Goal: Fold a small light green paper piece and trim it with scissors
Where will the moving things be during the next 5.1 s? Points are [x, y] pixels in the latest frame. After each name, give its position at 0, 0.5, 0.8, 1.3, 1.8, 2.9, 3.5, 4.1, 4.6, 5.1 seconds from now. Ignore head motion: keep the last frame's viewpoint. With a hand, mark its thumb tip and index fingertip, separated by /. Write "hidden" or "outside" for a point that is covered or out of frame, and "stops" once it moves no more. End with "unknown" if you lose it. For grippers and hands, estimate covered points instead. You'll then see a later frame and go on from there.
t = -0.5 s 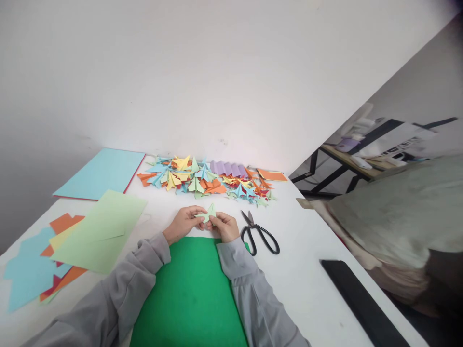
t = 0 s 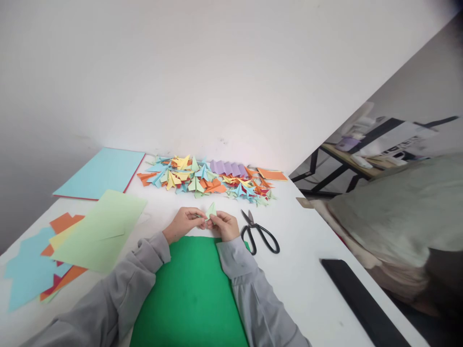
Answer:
left hand: [207, 221]/[207, 219] [206, 220]/[205, 205] [207, 219]/[206, 210] [206, 217]/[203, 212] [203, 214]/[203, 209] [205, 215]/[205, 209] [208, 219]/[207, 211] [207, 219]/[206, 209] [207, 217]/[205, 210] [204, 220]/[210, 213]

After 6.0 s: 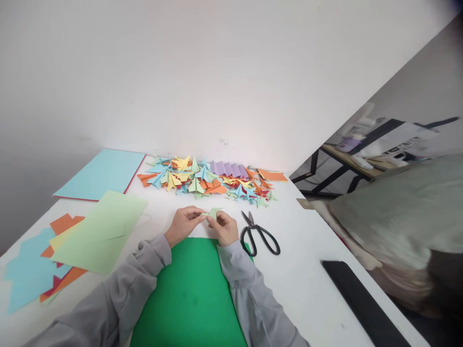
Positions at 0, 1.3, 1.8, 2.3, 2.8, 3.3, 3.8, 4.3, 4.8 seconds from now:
left hand: [207, 217]/[207, 213] [207, 219]/[208, 218] [207, 220]/[209, 221] [207, 219]/[208, 220] [205, 216]/[202, 200] [206, 216]/[203, 205] [207, 220]/[205, 209] stops

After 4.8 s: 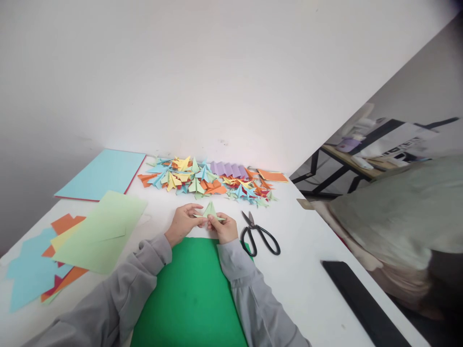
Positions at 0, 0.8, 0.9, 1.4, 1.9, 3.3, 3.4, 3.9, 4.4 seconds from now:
left hand: [208, 220]/[204, 209] [205, 215]/[201, 205] [205, 215]/[201, 205] [204, 212]/[204, 209] [199, 207]/[199, 202] [201, 211]/[199, 203] [201, 211]/[199, 204] [206, 217]/[204, 206] [204, 214]/[200, 210]

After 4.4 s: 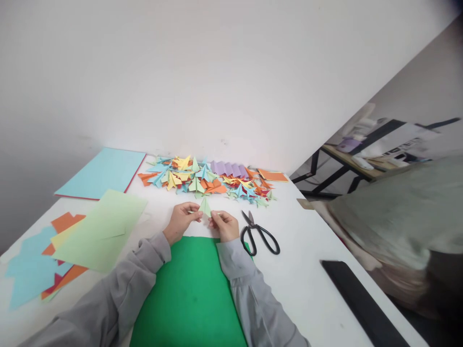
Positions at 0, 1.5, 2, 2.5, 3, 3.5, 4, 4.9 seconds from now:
left hand: [204, 214]/[200, 209] [208, 217]/[205, 211] [208, 216]/[205, 210] [202, 209]/[203, 208] [195, 203]/[195, 199] [204, 211]/[201, 201] [201, 207]/[201, 209] [200, 205]/[203, 209]

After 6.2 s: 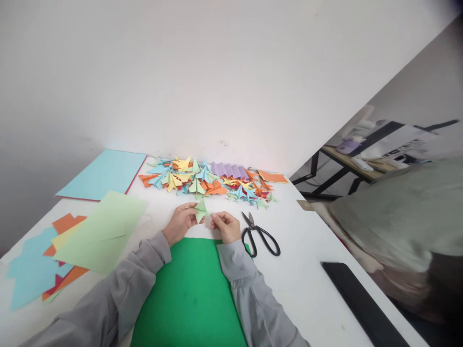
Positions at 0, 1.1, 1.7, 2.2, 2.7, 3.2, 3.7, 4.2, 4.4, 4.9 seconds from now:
small light green folded paper: [201, 210] [206, 215] [209, 219] [202, 217] [202, 210] [201, 209] [198, 207] [193, 203] stops
black-handled scissors: [256, 231] [256, 231] [256, 231] [256, 231] [256, 231] [256, 231] [256, 231] [256, 231] [255, 232] [226, 213]
left hand: [200, 212]/[201, 207] [201, 209]/[202, 207] [207, 222]/[205, 212] [205, 215]/[201, 204] [203, 214]/[198, 204] [204, 215]/[199, 211] [201, 212]/[197, 208] [199, 209]/[193, 206] [200, 209]/[196, 207] [195, 204]/[189, 204]
right hand: [211, 214]/[213, 217] [206, 219]/[210, 220] [206, 218]/[211, 223] [205, 218]/[208, 222] [200, 221]/[205, 223] [198, 223]/[202, 226] [196, 224]/[200, 232] [250, 235]/[251, 229] [254, 241]/[260, 236] [229, 217]/[226, 212]

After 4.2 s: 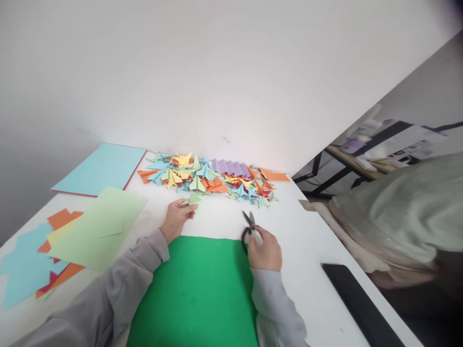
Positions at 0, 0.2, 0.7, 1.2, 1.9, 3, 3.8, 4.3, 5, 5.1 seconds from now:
black-handled scissors: [255, 231] [255, 232] [227, 213] [209, 230] [207, 231] stops
right hand: [250, 235]/[252, 228] [254, 240]/[260, 235] [229, 217]/[227, 211] [204, 228]/[198, 224] stops

